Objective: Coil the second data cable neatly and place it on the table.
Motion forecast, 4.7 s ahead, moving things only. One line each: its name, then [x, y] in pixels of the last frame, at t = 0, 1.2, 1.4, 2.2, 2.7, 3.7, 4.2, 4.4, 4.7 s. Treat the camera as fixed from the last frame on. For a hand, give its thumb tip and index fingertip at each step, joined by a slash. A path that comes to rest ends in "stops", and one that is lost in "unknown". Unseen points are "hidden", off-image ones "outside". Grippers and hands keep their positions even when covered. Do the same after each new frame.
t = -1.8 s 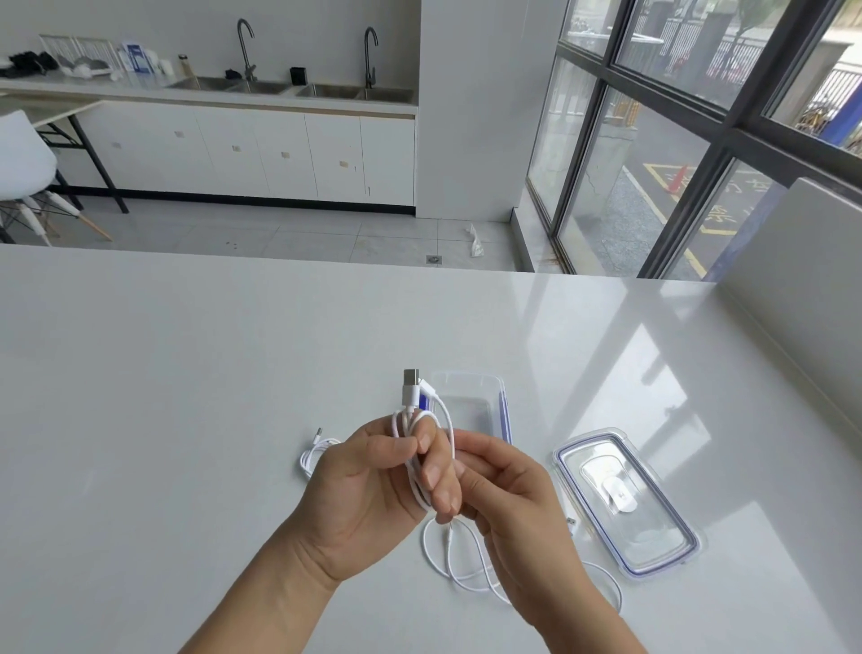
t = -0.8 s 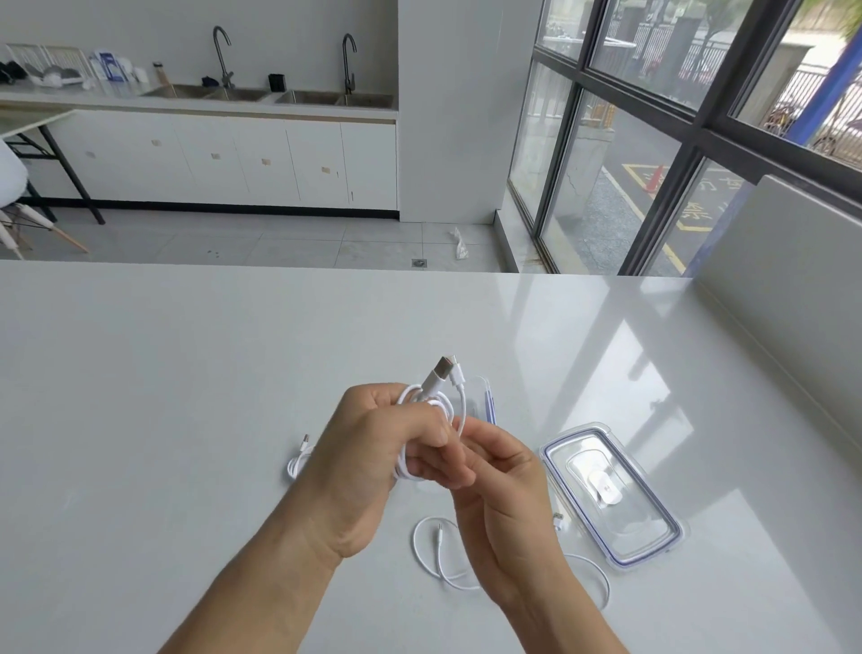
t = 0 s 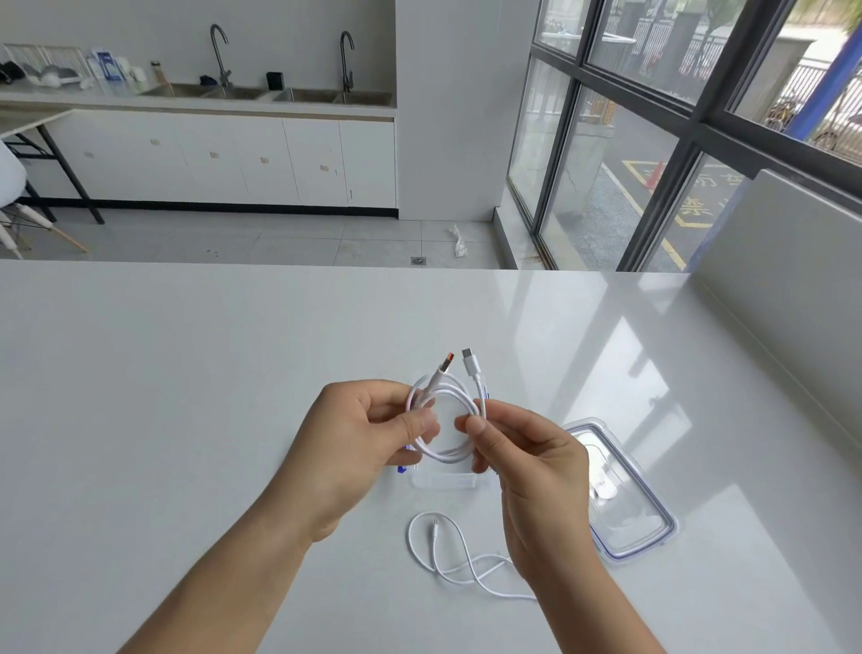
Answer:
white USB cable: [446, 417] [432, 444] [442, 442] [454, 448] [450, 449] [444, 457] [436, 448] [437, 451] [435, 462]
left hand: [425, 411]/[434, 413] [411, 420]/[422, 442] [416, 420]/[424, 444] [425, 435]/[438, 456] [426, 436]/[442, 447] [417, 446]/[436, 445] [410, 436]/[425, 446] [415, 443]/[427, 455] [417, 456]/[423, 472]
right hand: [466, 429]/[466, 411] [446, 454]/[444, 420] [440, 448]/[444, 446] [479, 420]/[464, 430] [468, 437]/[464, 429] [467, 432]/[478, 434] [435, 443]/[448, 412] [440, 434]/[443, 417] [450, 435]/[444, 435]

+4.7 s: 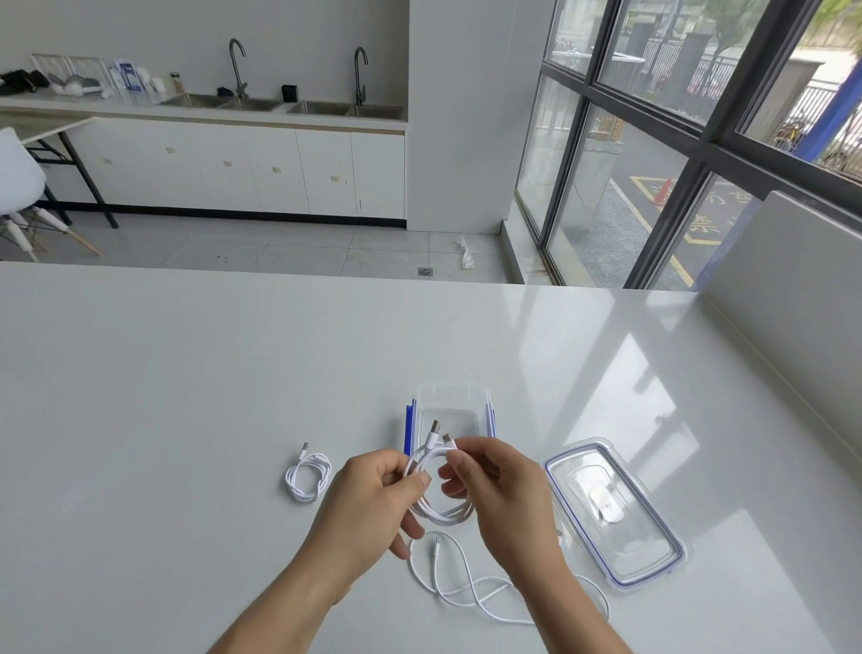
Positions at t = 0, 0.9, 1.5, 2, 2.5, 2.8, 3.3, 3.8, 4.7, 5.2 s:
white USB cable: [440, 481] [423, 487] [416, 496] [420, 502] [423, 489] [421, 504] [429, 505] [433, 497] [428, 490] [414, 479]
left hand: [422, 475]/[427, 492] [411, 462]/[425, 473] [404, 480]/[419, 491] [408, 476]/[416, 496] [404, 479]/[406, 496] [408, 481]/[411, 502] [415, 487]/[423, 498] [418, 479]/[429, 493] [414, 474]/[426, 481] [399, 464]/[411, 471]
right hand: [455, 454]/[449, 454] [434, 481]/[437, 463] [414, 488]/[430, 458] [422, 483]/[415, 477] [448, 456]/[446, 441] [421, 490]/[426, 455] [423, 498]/[436, 480] [429, 485]/[449, 464] [456, 453]/[463, 445] [447, 470]/[432, 460]

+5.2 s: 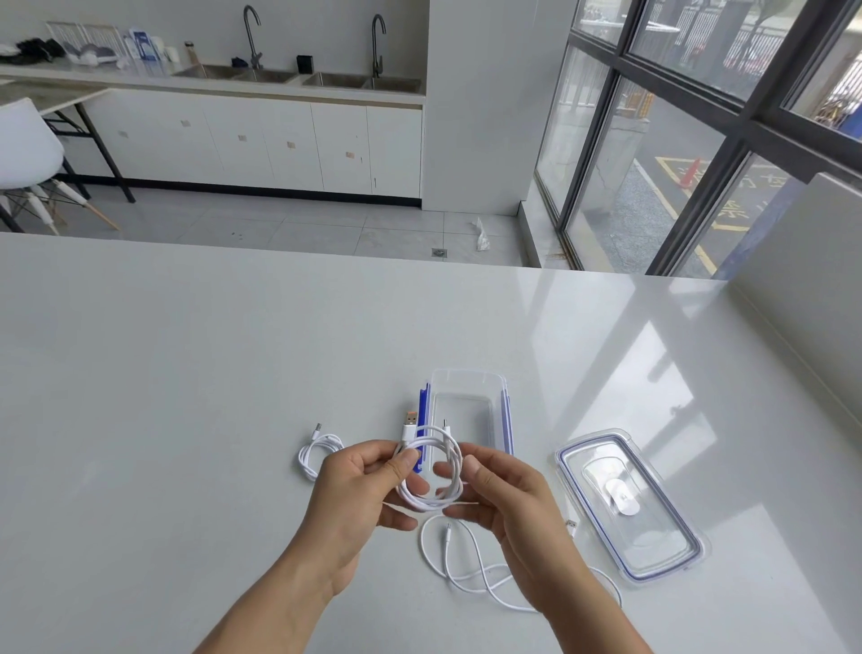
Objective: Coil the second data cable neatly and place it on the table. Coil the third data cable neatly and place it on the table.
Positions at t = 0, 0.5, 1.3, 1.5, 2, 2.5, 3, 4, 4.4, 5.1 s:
white USB cable: [430, 469] [411, 485] [266, 530] [239, 527] [237, 512] [257, 516] [291, 516] stops
white USB cable: [485, 573] [485, 573] [485, 573] [485, 573] [485, 573] [485, 573] [504, 580] [493, 542] [461, 540] [496, 556]
left hand: [414, 452]/[426, 460] [400, 475]/[412, 482] [283, 540]/[287, 527] [262, 541]/[272, 527] [267, 531]/[277, 506] [282, 539]/[292, 523] [437, 541]/[446, 530] [411, 536]/[411, 528] [389, 465]/[400, 478] [456, 498]/[469, 529]
right hand: [463, 460]/[447, 449] [446, 476]/[429, 482] [337, 527]/[333, 539] [314, 524]/[314, 526] [315, 524]/[316, 538] [373, 534]/[362, 527] [568, 561]/[564, 565] [544, 547]/[537, 551] [517, 534]/[506, 504] [470, 481]/[493, 508]

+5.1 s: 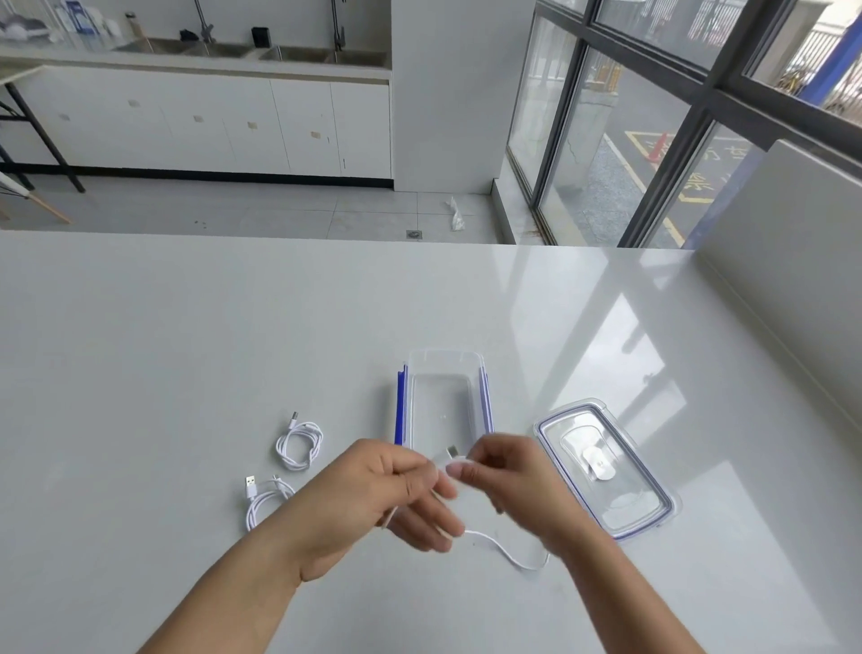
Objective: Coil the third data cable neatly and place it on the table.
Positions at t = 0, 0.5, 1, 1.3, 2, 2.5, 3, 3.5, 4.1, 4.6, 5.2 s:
white USB cable: [471, 526] [429, 453] [416, 455] [446, 490] [401, 426] [419, 491] [413, 450] [385, 426] [403, 448] [404, 414] [382, 416]
left hand: [434, 474]/[448, 503] [413, 423]/[441, 422] [369, 357]/[453, 405] [420, 411]/[471, 520] [313, 334]/[431, 363] [414, 396]/[464, 517] [394, 387]/[459, 447] [319, 341]/[428, 370] [392, 399]/[456, 465] [367, 388]/[440, 380] [368, 381]/[411, 365]
right hand: [448, 457]/[472, 481] [438, 461]/[443, 475] [425, 497]/[435, 522] [456, 424]/[485, 444] [407, 500]/[420, 519] [473, 459]/[486, 470] [428, 457]/[434, 448] [408, 510]/[413, 532] [454, 409]/[451, 437] [410, 460]/[396, 417] [426, 489]/[425, 494]

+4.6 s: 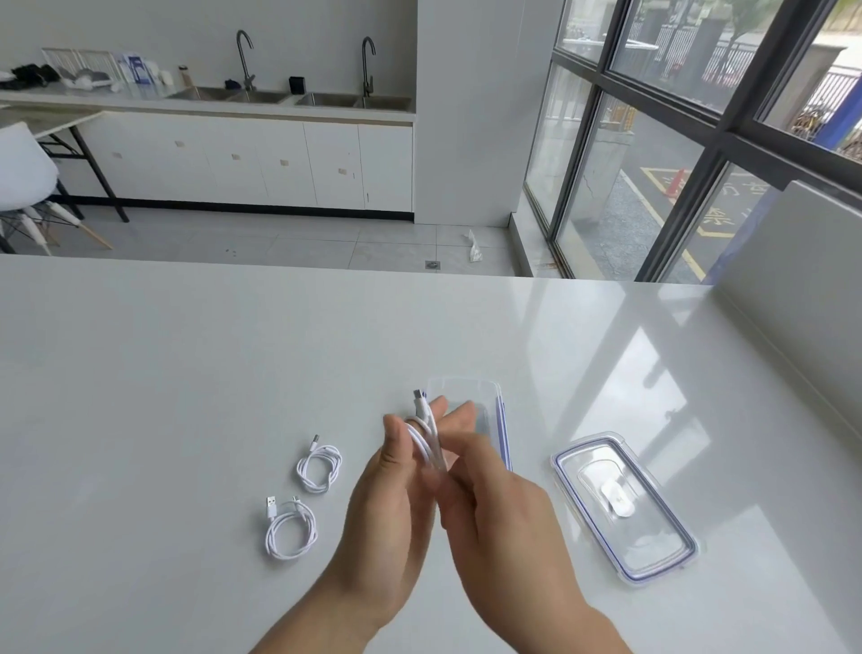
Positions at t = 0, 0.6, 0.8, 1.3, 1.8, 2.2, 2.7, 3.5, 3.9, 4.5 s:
white USB cable: [426, 438] [405, 439] [427, 455] [449, 510] [442, 511] [440, 525] [460, 522] [472, 504] [477, 498] [464, 496]
left hand: [395, 411]/[461, 407] [396, 404]/[435, 391] [437, 435]/[448, 435] [477, 539]/[471, 546] [465, 534]/[458, 542] [457, 562]/[455, 552] [479, 508]/[482, 500] [442, 496]/[460, 505] [452, 483]/[470, 487] [443, 478]/[456, 491]
right hand: [432, 482]/[420, 439] [446, 512]/[444, 518] [471, 501]/[458, 503] [471, 455]/[477, 461] [461, 494]/[433, 481] [455, 498]/[432, 483] [471, 479]/[462, 456] [533, 441]/[512, 446] [512, 497]/[499, 456] [508, 517]/[492, 455]

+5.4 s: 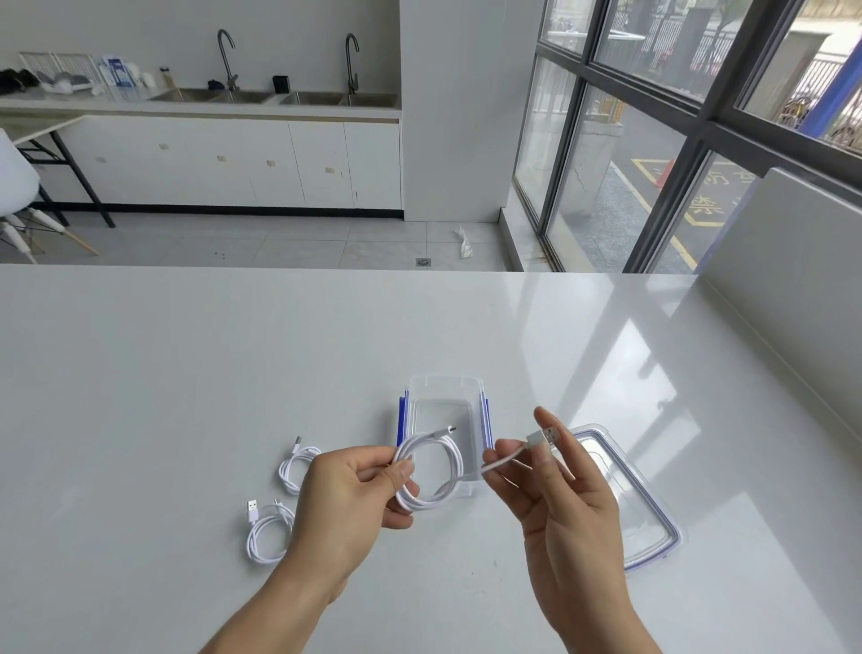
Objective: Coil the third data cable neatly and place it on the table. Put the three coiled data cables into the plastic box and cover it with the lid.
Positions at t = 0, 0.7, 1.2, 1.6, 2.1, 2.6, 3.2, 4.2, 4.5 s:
white USB cable: [431, 471] [457, 496] [442, 503] [442, 504] [414, 505] [356, 526] [305, 559] [371, 469] [397, 456]
left hand: [404, 465]/[419, 469] [434, 478]/[450, 482] [425, 479]/[436, 481] [425, 486]/[430, 487] [395, 494]/[409, 495] [337, 521]/[346, 523] [281, 561]/[292, 547] [246, 547]/[247, 547] [250, 547]/[250, 542]
right hand: [538, 446]/[528, 421] [458, 503]/[455, 488] [444, 484]/[439, 459] [453, 468]/[457, 449] [419, 508]/[424, 455] [387, 519]/[375, 520] [329, 550]/[326, 554] [390, 469]/[388, 470] [414, 455]/[411, 458]

